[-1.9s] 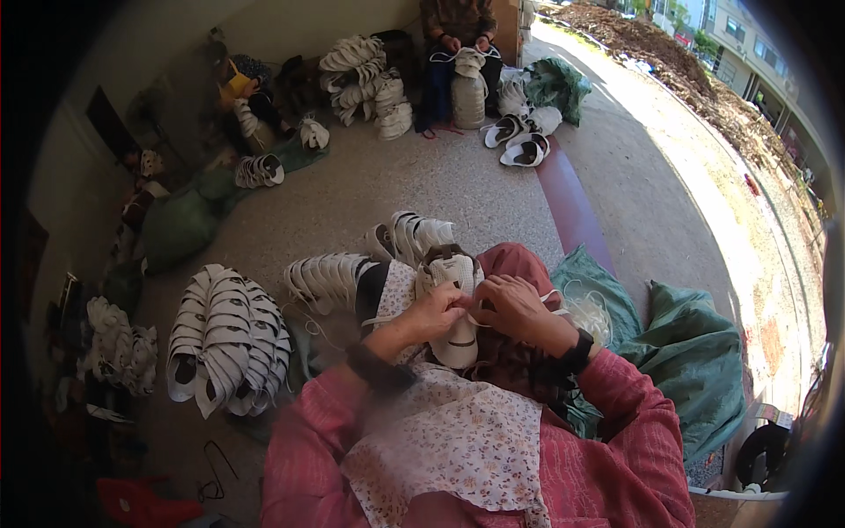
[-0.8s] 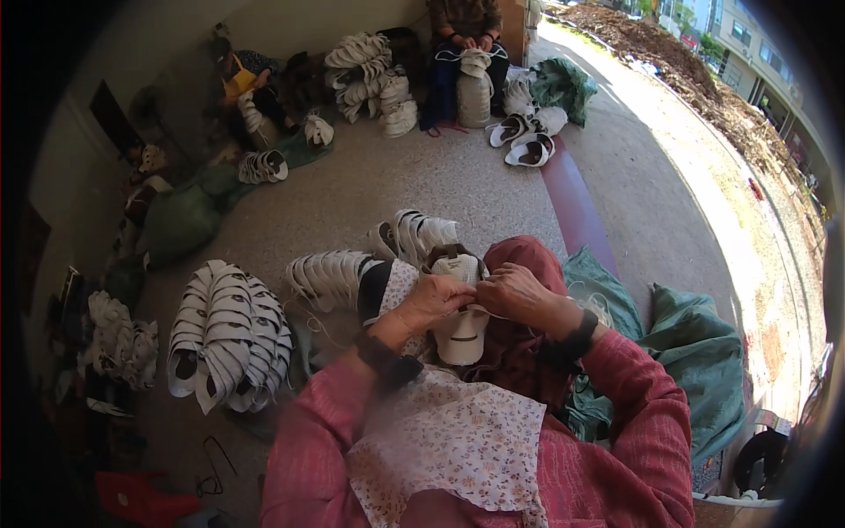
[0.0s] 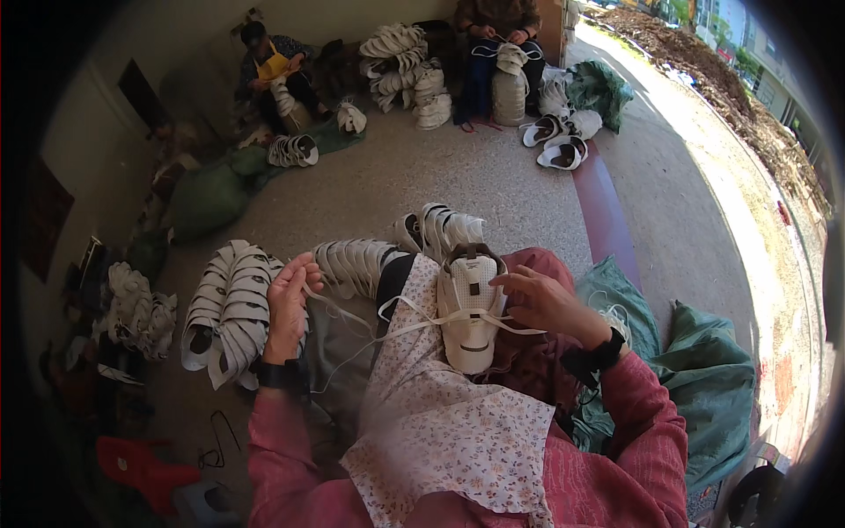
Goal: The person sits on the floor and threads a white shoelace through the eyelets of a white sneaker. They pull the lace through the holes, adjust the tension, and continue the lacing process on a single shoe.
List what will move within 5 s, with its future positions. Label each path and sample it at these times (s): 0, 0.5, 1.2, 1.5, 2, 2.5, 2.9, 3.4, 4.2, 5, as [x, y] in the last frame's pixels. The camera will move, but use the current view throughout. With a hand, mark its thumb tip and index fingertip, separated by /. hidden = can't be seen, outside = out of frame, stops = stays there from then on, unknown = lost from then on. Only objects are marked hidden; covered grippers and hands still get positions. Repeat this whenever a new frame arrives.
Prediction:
white sneaker: [470, 310] [467, 310] [473, 309] [473, 309] [475, 308] [469, 317] [473, 321] [474, 322] [474, 308] [484, 300]
white shoelace: [429, 321] [438, 317] [512, 313] [516, 314] [514, 314] [498, 316] [498, 317] [498, 317] [492, 305] [572, 178]
left hand: [304, 263]/[309, 252] [370, 279]/[376, 279] [454, 317]/[448, 321] [459, 315]/[452, 319] [463, 311]/[457, 301] [459, 319]/[455, 302] [458, 319]/[452, 308] [457, 314]/[451, 305] [462, 312]/[460, 294] [463, 322]/[467, 307]
right hand: [512, 308]/[499, 288] [504, 285]/[503, 291] [613, 308]/[608, 308] [628, 307]/[621, 306] [571, 303]/[571, 297] [476, 299]/[471, 296] [476, 307]/[471, 306] [471, 302]/[474, 301] [480, 266]/[483, 270] outside

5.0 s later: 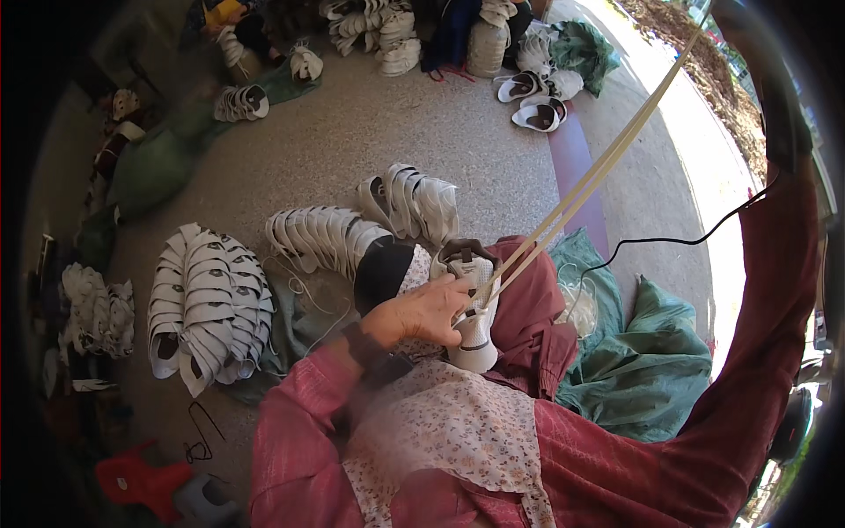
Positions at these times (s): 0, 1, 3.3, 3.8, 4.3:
white shoelace: [581, 191] [510, 275] hidden [584, 166] [554, 140]
left hand: [450, 332]/[453, 314] [453, 331]/[449, 324] [467, 335]/[475, 283] [457, 317]/[459, 311] [451, 335]/[455, 327]

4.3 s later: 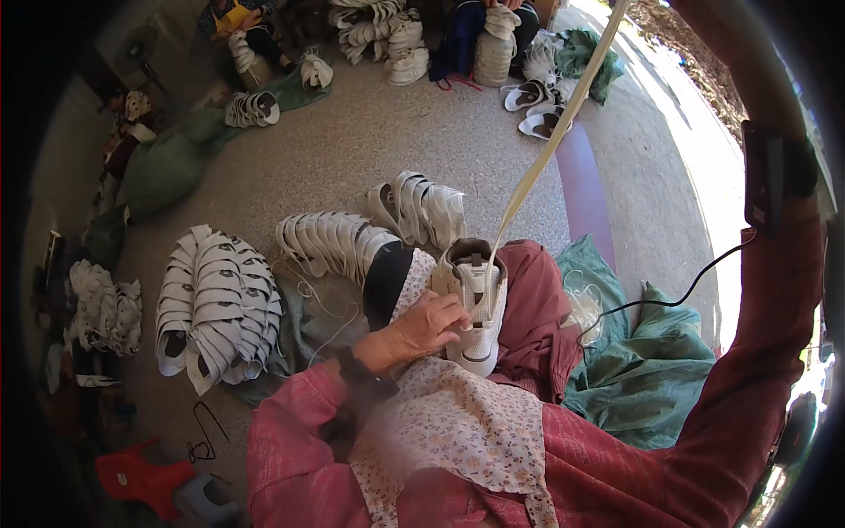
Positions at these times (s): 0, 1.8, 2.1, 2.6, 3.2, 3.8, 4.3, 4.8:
white shoelace: [554, 143] [561, 145] [583, 138] [624, 126] [534, 178] [492, 184] [491, 190] [486, 205]
left hand: [458, 336]/[463, 327] [491, 323]/[497, 254] [493, 325]/[496, 264] [496, 314]/[499, 298] [523, 148]/[521, 111] [495, 152]/[495, 154] [486, 163]/[490, 170] [480, 178]/[479, 189]

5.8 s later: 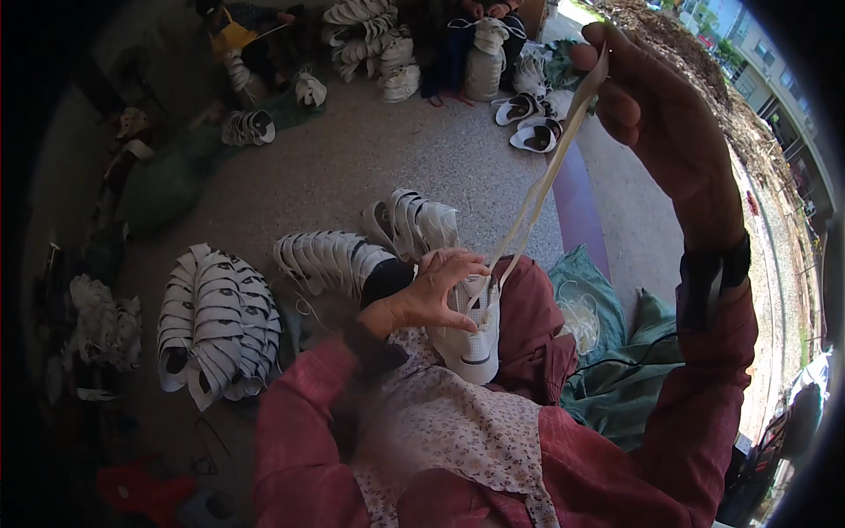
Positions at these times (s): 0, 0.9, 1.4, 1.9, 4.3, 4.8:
white sneaker: [469, 321] [468, 325] [465, 318] [469, 310] [474, 302] [473, 316]
white shoelace: [547, 178] [574, 158] [489, 285] [465, 276] hidden [565, 155]
left hand: [473, 330]/[483, 271] [488, 336]/[497, 303] [494, 268]/[494, 285] [451, 220]/[454, 248] [487, 338]/[492, 298] [488, 347]/[495, 300]

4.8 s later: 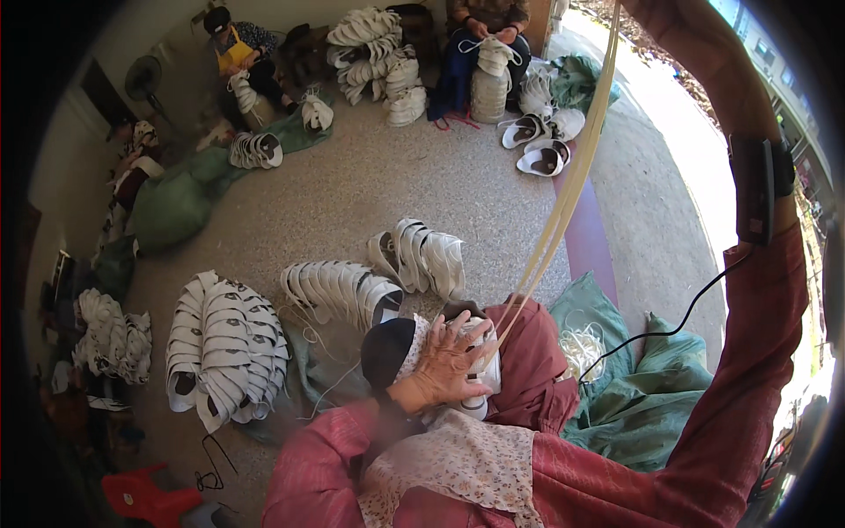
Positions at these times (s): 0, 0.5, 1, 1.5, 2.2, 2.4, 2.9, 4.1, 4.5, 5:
white shoelace: [569, 195] [587, 231] [500, 329] [500, 329] [500, 329] [499, 331] [568, 220] [540, 208] [573, 228] [457, 364]
left hand: [487, 389]/[495, 344] [443, 344]/[430, 305] [376, 314]/[367, 317] [328, 353]/[319, 347] [355, 317]/[346, 314] [440, 361]/[429, 311] [487, 379]/[473, 319] [480, 377]/[474, 354] [440, 323]/[454, 329] [313, 376]/[315, 382]

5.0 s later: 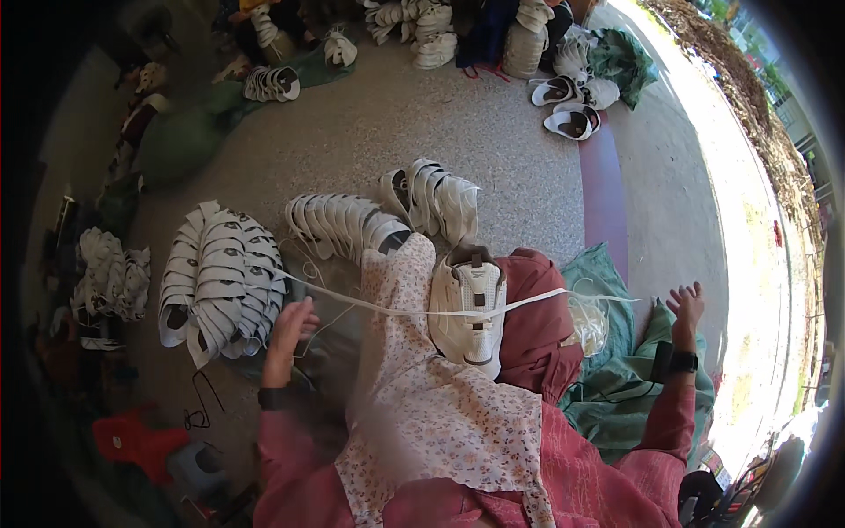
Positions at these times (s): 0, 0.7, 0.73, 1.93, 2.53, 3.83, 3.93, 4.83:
white shoelace: [462, 313] [481, 325] [480, 326] [501, 324] [492, 326] [500, 323] [500, 323] [411, 298]
left hand: [310, 309]/[311, 316] [464, 321]/[468, 308] [464, 321]/[467, 309] [332, 309]/[331, 292] [484, 310]/[491, 296] [489, 316]/[495, 309] [489, 317]/[495, 310] [276, 242]/[266, 235]
right hand: [680, 284]/[687, 277] [500, 352]/[503, 348] [497, 357]/[500, 354] [710, 319]/[708, 312] [510, 322]/[508, 318] [506, 323]/[512, 307] [503, 324]/[514, 308] [501, 307]/[499, 298]

